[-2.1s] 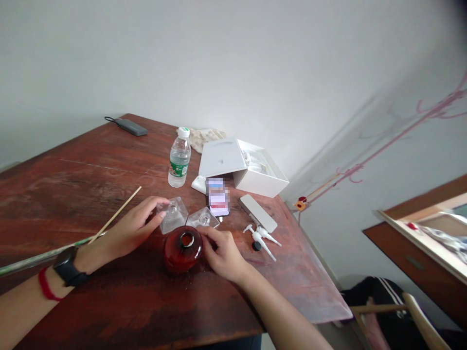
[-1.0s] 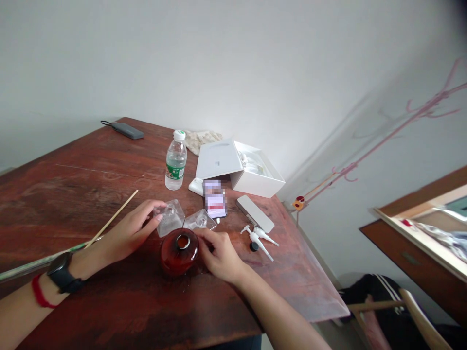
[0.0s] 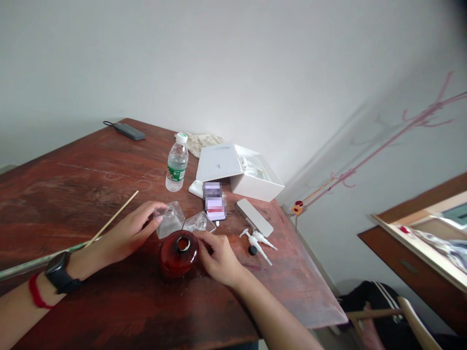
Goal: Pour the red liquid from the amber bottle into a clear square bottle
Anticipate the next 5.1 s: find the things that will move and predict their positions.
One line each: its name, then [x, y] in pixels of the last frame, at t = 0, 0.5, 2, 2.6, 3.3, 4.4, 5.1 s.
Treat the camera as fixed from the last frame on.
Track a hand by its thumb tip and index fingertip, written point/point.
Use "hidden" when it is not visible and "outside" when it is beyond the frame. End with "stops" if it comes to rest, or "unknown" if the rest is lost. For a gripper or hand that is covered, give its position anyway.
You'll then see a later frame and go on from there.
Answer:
left hand: [162, 217]/[167, 211] [163, 217]/[167, 210] [163, 217]/[167, 210] [163, 217]/[167, 210] [171, 235]/[162, 203] [173, 237]/[168, 206] [175, 239]/[170, 208]
right hand: [195, 245]/[185, 241] [195, 244]/[184, 242] [195, 245]/[184, 241] [195, 247]/[183, 241] [171, 302]/[182, 226] [169, 303]/[175, 240] [169, 307]/[177, 237]

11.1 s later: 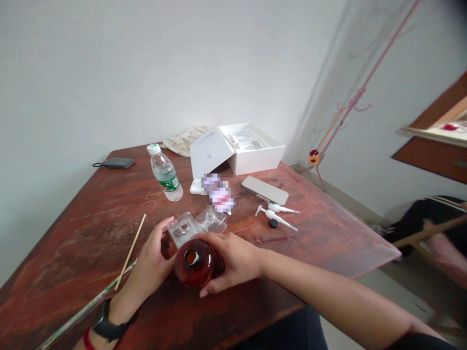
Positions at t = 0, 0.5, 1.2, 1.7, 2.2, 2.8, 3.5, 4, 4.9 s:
amber round bottle: [195, 262] [195, 262] [197, 263] [198, 263] [201, 263] [200, 265] [200, 264] [199, 264] [207, 259]
right hand: [202, 306]/[188, 244] [202, 307]/[188, 243] [202, 308]/[188, 243] [203, 307]/[188, 245] [205, 309]/[191, 234] [204, 309]/[190, 242] [204, 311]/[189, 242] [204, 310]/[188, 246] [204, 303]/[199, 243]

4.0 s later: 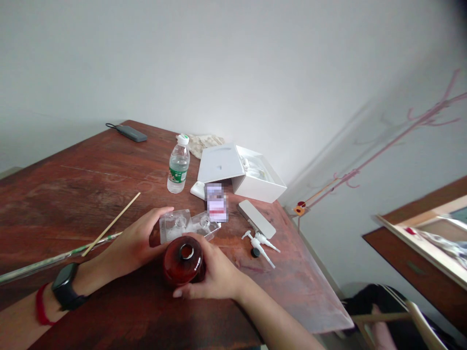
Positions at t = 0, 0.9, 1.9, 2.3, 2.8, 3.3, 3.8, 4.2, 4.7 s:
amber round bottle: [182, 262] [192, 259] [239, 220] [229, 223] [219, 225] [215, 226] stops
clear square bottle: [174, 225] [175, 224] [176, 233] [172, 240] stops
left hand: [179, 244]/[175, 211] [176, 240]/[171, 207] [168, 249]/[168, 206] [170, 258]/[172, 210] [174, 255]/[176, 211] stops
right hand: [172, 309]/[177, 240] [176, 301]/[188, 240] [222, 233]/[244, 205] [222, 234]/[233, 205] [215, 232]/[224, 206] [213, 232]/[218, 209] [215, 231]/[215, 211] [216, 231]/[214, 213] [217, 232]/[214, 215]

